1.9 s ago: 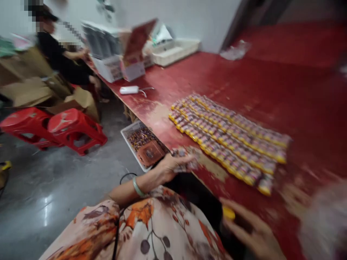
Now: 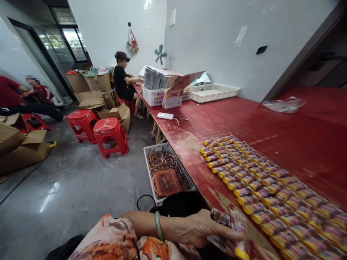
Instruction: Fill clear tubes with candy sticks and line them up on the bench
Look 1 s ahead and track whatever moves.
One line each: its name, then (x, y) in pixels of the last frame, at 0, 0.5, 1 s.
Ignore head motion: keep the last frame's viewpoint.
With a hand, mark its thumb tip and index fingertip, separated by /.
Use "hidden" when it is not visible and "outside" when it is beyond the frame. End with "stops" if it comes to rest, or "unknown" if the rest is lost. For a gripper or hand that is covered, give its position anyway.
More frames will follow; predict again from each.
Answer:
bunch of clear printed sleeves: (222, 227) (225, 221) (234, 223)
yellow-capped candy tube: (240, 235) (245, 229) (256, 233)
left hand: (243, 241)/(242, 232) (247, 234)/(244, 232) (258, 240)/(250, 236)

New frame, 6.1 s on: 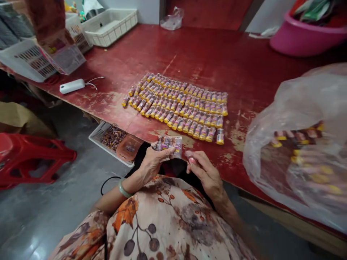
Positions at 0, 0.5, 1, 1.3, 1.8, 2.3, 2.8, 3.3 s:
bunch of clear printed sleeves: (167, 146) (170, 144) (170, 149) (168, 148) (177, 155) (173, 150) (171, 152) (168, 151)
yellow-capped candy tube: (191, 160) (191, 162) (190, 164) (191, 164) (193, 169) (192, 167) (201, 170) (185, 164)
left hand: (175, 149)/(172, 144) (181, 146)/(177, 145) (181, 151)/(178, 151) (178, 148)/(177, 151) (186, 157)/(183, 156) (179, 149)/(176, 148) (181, 150)/(178, 151) (179, 153)/(177, 150)
right hand: (191, 163)/(186, 154) (191, 166)/(191, 157) (187, 167)/(189, 160) (192, 167)/(190, 162) (188, 164)/(185, 163) (194, 166)/(191, 165) (199, 172)/(200, 167) (184, 173)/(186, 163)

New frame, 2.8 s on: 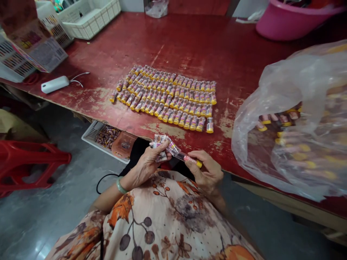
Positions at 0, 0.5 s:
yellow-capped candy tube: (189, 159) (174, 155)
right hand: (188, 161)/(188, 157) (173, 163)/(174, 153)

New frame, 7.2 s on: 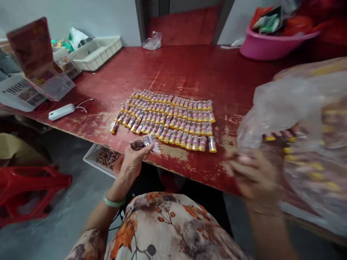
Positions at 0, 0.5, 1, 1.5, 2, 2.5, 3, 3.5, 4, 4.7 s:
bunch of clear printed sleeves: (144, 144) (156, 156) (168, 166) (167, 163) (171, 166) (166, 167) (171, 169) (171, 165) (180, 174) (175, 175)
yellow-capped candy tube: (244, 159) (195, 159) (202, 168) (197, 175) (195, 172) (194, 190) (193, 187) (190, 175) (201, 193) (188, 176)
left hand: (153, 145)/(147, 146) (170, 155)/(168, 154) (165, 154)/(172, 155) (179, 166)/(174, 158) (181, 167)/(179, 162) (179, 164)/(174, 163) (179, 166)/(175, 166) (185, 167)/(177, 161) (196, 184)/(188, 175) (191, 186)/(188, 177)
right hand: (243, 164)/(245, 160) (184, 160)/(195, 158) (190, 170)/(199, 166) (190, 177)/(194, 171) (185, 174)/(192, 170) (191, 191)/(192, 186) (188, 189)/(188, 186) (194, 189)/(191, 180) (202, 203)/(202, 189) (195, 188)/(193, 183)

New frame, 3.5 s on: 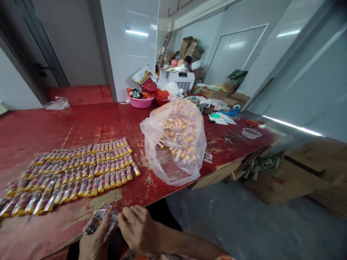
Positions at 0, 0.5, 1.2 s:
bunch of clear printed sleeves: (99, 221) (103, 224) (100, 230)
yellow-capped candy tube: (115, 216) (125, 226) (112, 219)
left hand: (112, 212)/(107, 212) (116, 221)/(114, 218) (113, 228)/(116, 220)
right hand: (123, 228)/(117, 220) (129, 235)/(123, 221) (121, 226)/(117, 222)

